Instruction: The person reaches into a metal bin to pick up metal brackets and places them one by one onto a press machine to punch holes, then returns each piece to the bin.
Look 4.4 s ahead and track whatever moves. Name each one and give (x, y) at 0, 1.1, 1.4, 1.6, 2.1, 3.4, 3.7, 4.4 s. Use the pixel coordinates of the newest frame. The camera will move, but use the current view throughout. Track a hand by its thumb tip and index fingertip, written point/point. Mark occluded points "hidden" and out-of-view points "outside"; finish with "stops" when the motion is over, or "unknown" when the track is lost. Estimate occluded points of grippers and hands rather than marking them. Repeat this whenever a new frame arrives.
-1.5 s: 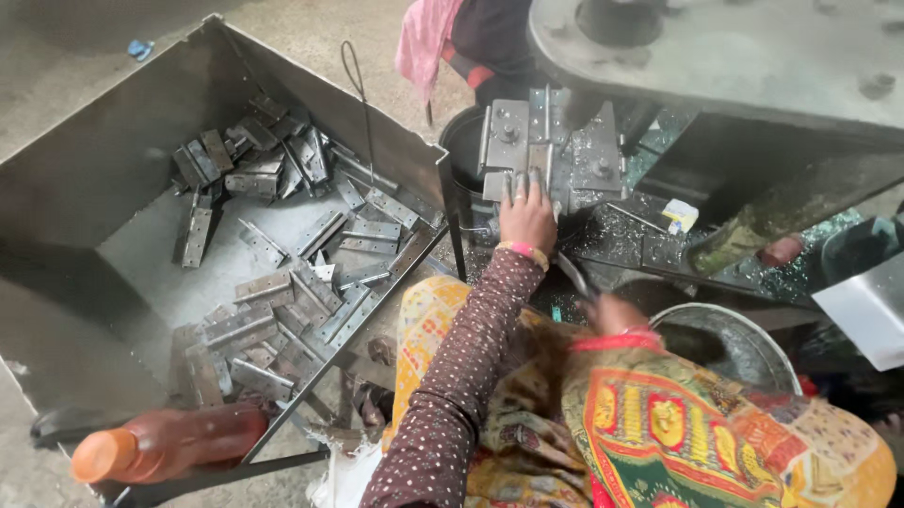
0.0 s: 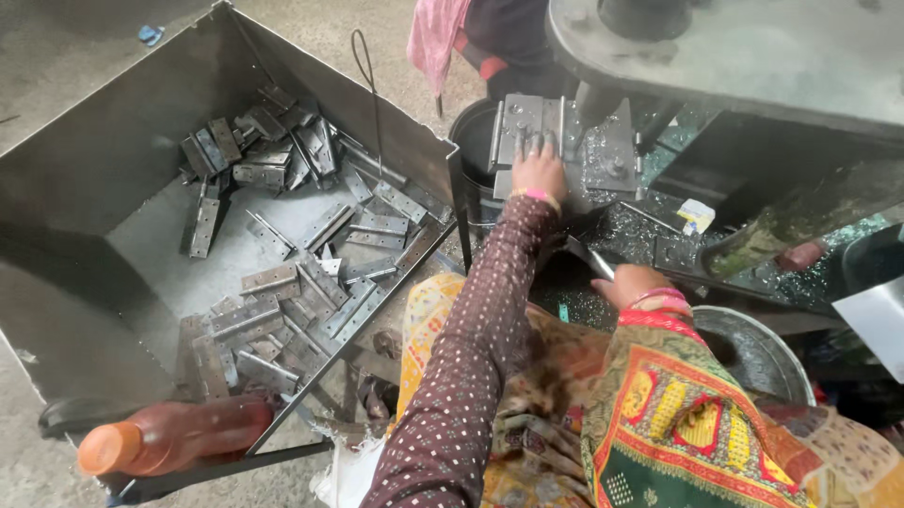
metal press lever handle: (593, 260) (613, 258) (612, 257) (611, 259) (609, 260) (583, 277) (590, 268) (594, 258)
steel hinge bracket: (551, 134) (576, 181) (525, 171) (543, 170) (577, 175) (568, 147) (567, 145) (567, 126)
left hand: (557, 172)/(553, 162) (577, 194)/(572, 185) (568, 174)/(568, 154) (531, 182)/(528, 153) (576, 207)/(565, 175) (563, 176)/(558, 162) (561, 182)/(557, 162) (565, 173)/(558, 161)
right hand: (595, 286)/(618, 290) (642, 225)/(660, 229) (638, 226)/(656, 228) (636, 230)/(651, 232) (626, 234)/(641, 240) (588, 305)/(608, 311) (590, 296)/(611, 297) (593, 290)/(617, 293)

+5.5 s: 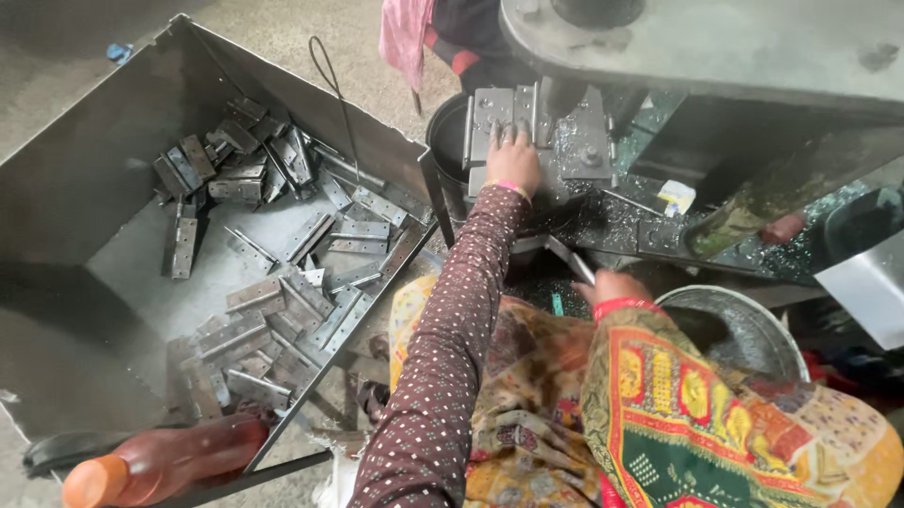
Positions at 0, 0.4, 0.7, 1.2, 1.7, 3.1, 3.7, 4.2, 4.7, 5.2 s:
metal press lever handle: (573, 262) (574, 256) (574, 250) (588, 252) (589, 246) (576, 259) (571, 258) (567, 276) (572, 270) (565, 283)
steel hinge bracket: (305, 294) (305, 294) (305, 294) (302, 291) (291, 310) (535, 183) (534, 175) (529, 172) (528, 147) (528, 152)
left hand: (532, 158)/(526, 146) (526, 179)/(522, 170) (378, 260)/(371, 241) (323, 311)/(309, 297) (305, 319)/(303, 311) (539, 220)/(536, 201) (534, 212)/(530, 199) (531, 210)/(525, 192) (536, 191)/(525, 184) (531, 190)/(522, 178)
right hand: (574, 291)/(596, 300) (567, 306)/(592, 315) (599, 256)/(623, 266) (605, 254)/(626, 266) (606, 253)/(628, 260) (578, 276)/(601, 282) (574, 281)/(597, 292) (574, 305)/(593, 303) (576, 306)/(594, 300) (570, 310)/(588, 313)

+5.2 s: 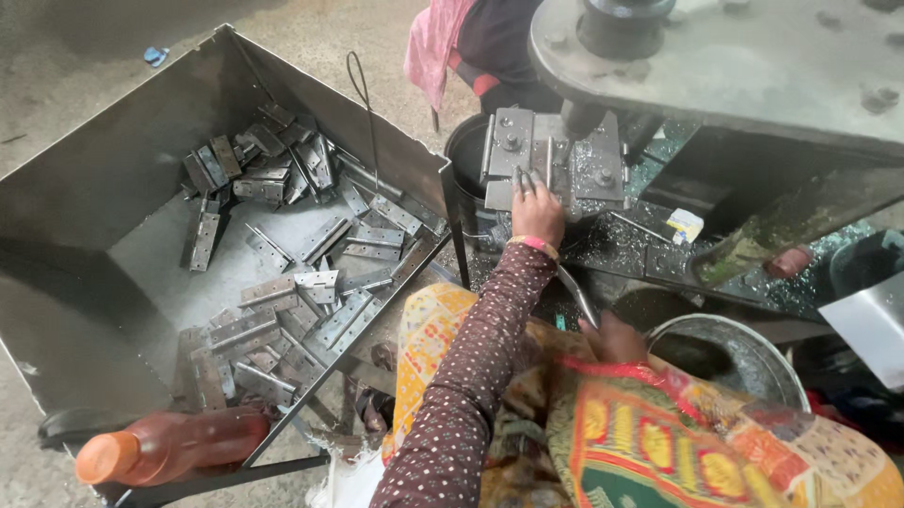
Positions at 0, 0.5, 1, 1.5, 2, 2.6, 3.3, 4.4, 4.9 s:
metal press lever handle: (576, 294) (586, 283) (585, 278) (583, 289) (605, 282) (601, 281) (596, 275) (582, 293) (589, 275)
steel hinge bracket: (549, 165) (555, 156) (549, 151) (552, 145) (575, 224) (543, 188) (568, 187) (564, 167) (562, 157)
left hand: (551, 201)/(542, 189) (556, 192)/(550, 177) (551, 194)/(545, 186) (548, 184)/(544, 166) (562, 243)/(564, 228) (551, 209)/(535, 182) (566, 222)/(556, 191) (553, 200)/(552, 182) (558, 189)/(555, 174)
right hand: (580, 320)/(597, 324) (588, 307)/(606, 312) (587, 307)/(608, 314) (587, 305)/(608, 313) (626, 255)/(640, 257) (622, 258)/(637, 261) (606, 262)/(624, 268) (585, 319)/(605, 339) (591, 294)/(613, 306)

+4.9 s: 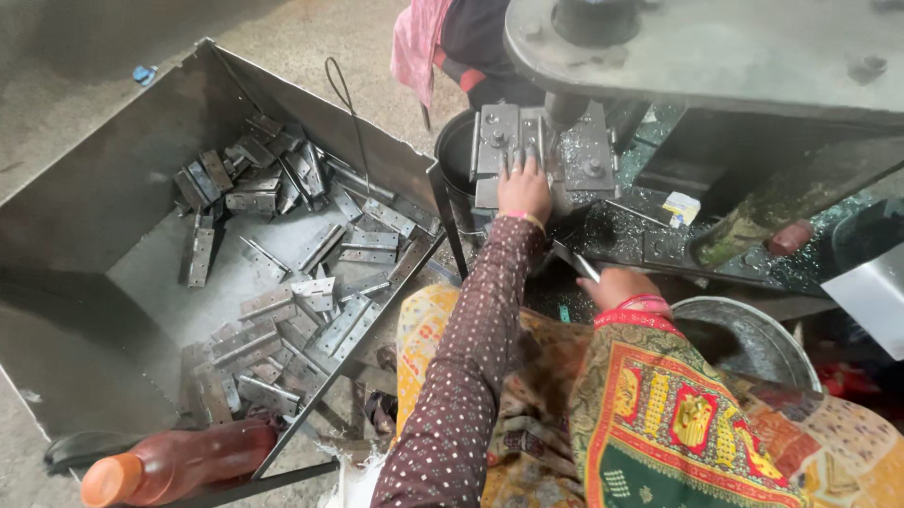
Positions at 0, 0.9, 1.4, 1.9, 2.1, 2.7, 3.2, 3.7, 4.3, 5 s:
metal press lever handle: (578, 262) (571, 281) (577, 271) (585, 268) (604, 269) (624, 258) (602, 263) (572, 272) (571, 264) (572, 261)
steel hinge bracket: (540, 147) (539, 145) (535, 134) (521, 138) stops
steel hinge bracket with white label: (314, 292) (314, 292) (314, 292) (314, 292) (314, 292) (318, 290) (309, 280) (470, 187) (525, 202) (530, 183)
left hand: (539, 179)/(536, 164) (538, 180)/(538, 170) (534, 173)/(531, 159) (490, 217)/(488, 194) (392, 286)/(374, 269) (350, 296)/(331, 282) (312, 292)/(302, 292) (445, 200)/(433, 182) (541, 230)/(523, 206) (538, 218)/(530, 197)
right hand: (580, 282)/(604, 292) (572, 325)/(596, 318) (580, 291)/(606, 307) (596, 265)/(613, 281) (616, 253)/(630, 264) (646, 254)/(660, 262) (613, 258)/(628, 261) (586, 293)/(597, 300) (579, 277)/(600, 291) (573, 284)/(596, 291)

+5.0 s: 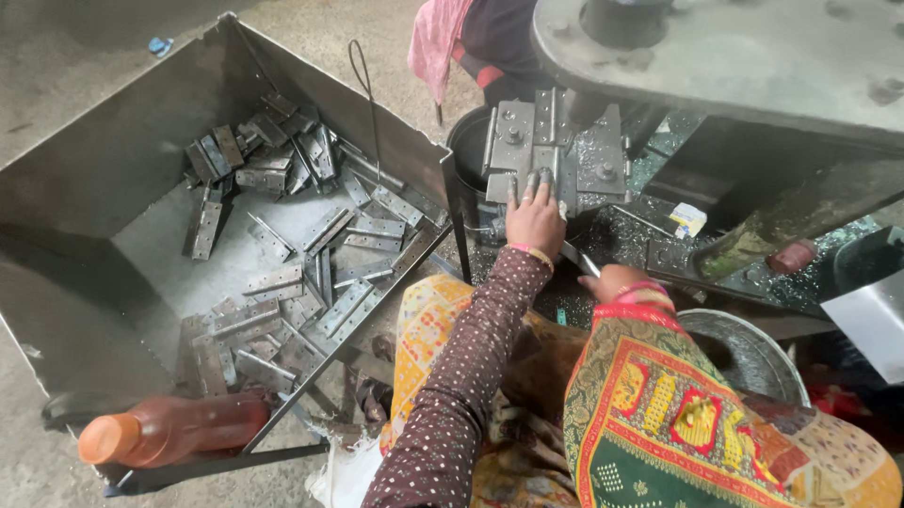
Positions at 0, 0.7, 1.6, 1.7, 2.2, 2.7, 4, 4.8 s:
metal press lever handle: (582, 261) (584, 270) (577, 284) (582, 281) (576, 290) (604, 269) (593, 262) (581, 280)
steel hinge bracket with white label: (552, 176) (550, 163) (553, 144) (555, 148) (552, 133) (567, 212) (566, 173) (559, 154)
left hand: (555, 213)/(549, 191) (555, 194)/(546, 180) (553, 182)/(552, 166) (553, 180)/(551, 162) (549, 175)/(547, 162) (558, 243)/(555, 218) (567, 208)/(556, 174) (560, 185)/(551, 168)
right hand: (582, 283)/(603, 292) (582, 299)/(601, 302) (580, 312)/(601, 326) (583, 302)/(605, 314) (573, 331)/(593, 330) (626, 240)/(643, 243) (601, 259)/(621, 268) (590, 291)/(611, 305)

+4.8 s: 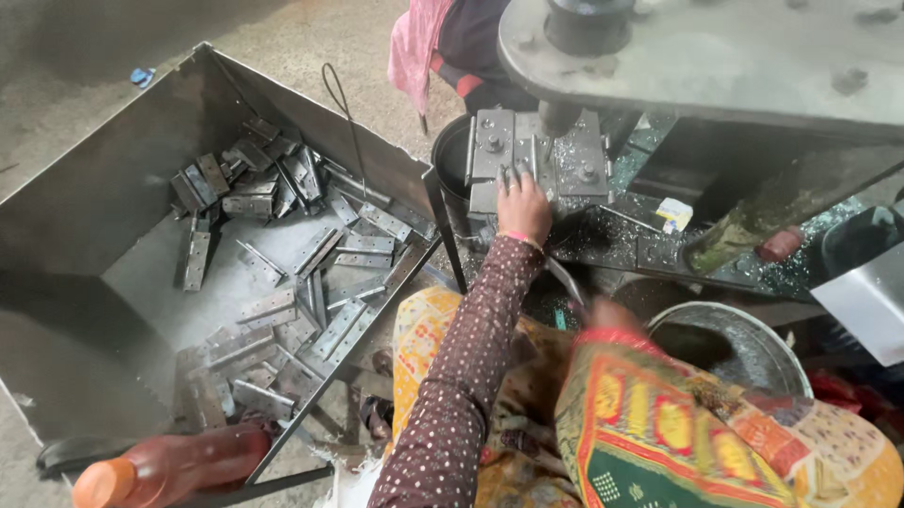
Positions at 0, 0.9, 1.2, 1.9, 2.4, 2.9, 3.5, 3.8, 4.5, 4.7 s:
metal press lever handle: (566, 282) (564, 282) (571, 276) (562, 291) (590, 277) (596, 272) (576, 272) (570, 269) stops
steel hinge bracket with white label: (534, 162) (533, 163) (534, 150) (528, 138) stops
steel hinge bracket: (305, 301) (305, 301) (305, 301) (305, 301) (301, 304) (297, 306) (332, 263) (431, 181) (538, 204) (538, 190)
left hand: (538, 192)/(528, 176) (536, 200)/(527, 192) (541, 185)/(530, 173) (530, 180)/(524, 176) (464, 239)/(453, 220) (334, 310)/(309, 303) (336, 283)/(333, 267) (448, 201)/(442, 170) (539, 235)/(530, 207) (537, 210)/(530, 191)
right hand: (575, 293)/(597, 305) (571, 299)/(587, 314) (570, 302)/(593, 303) (568, 309)/(589, 330) (600, 272)/(618, 282) (620, 278)/(636, 283) (589, 272)/(606, 277) (587, 271)/(602, 277) (582, 274)/(596, 279) (579, 277)/(596, 280)

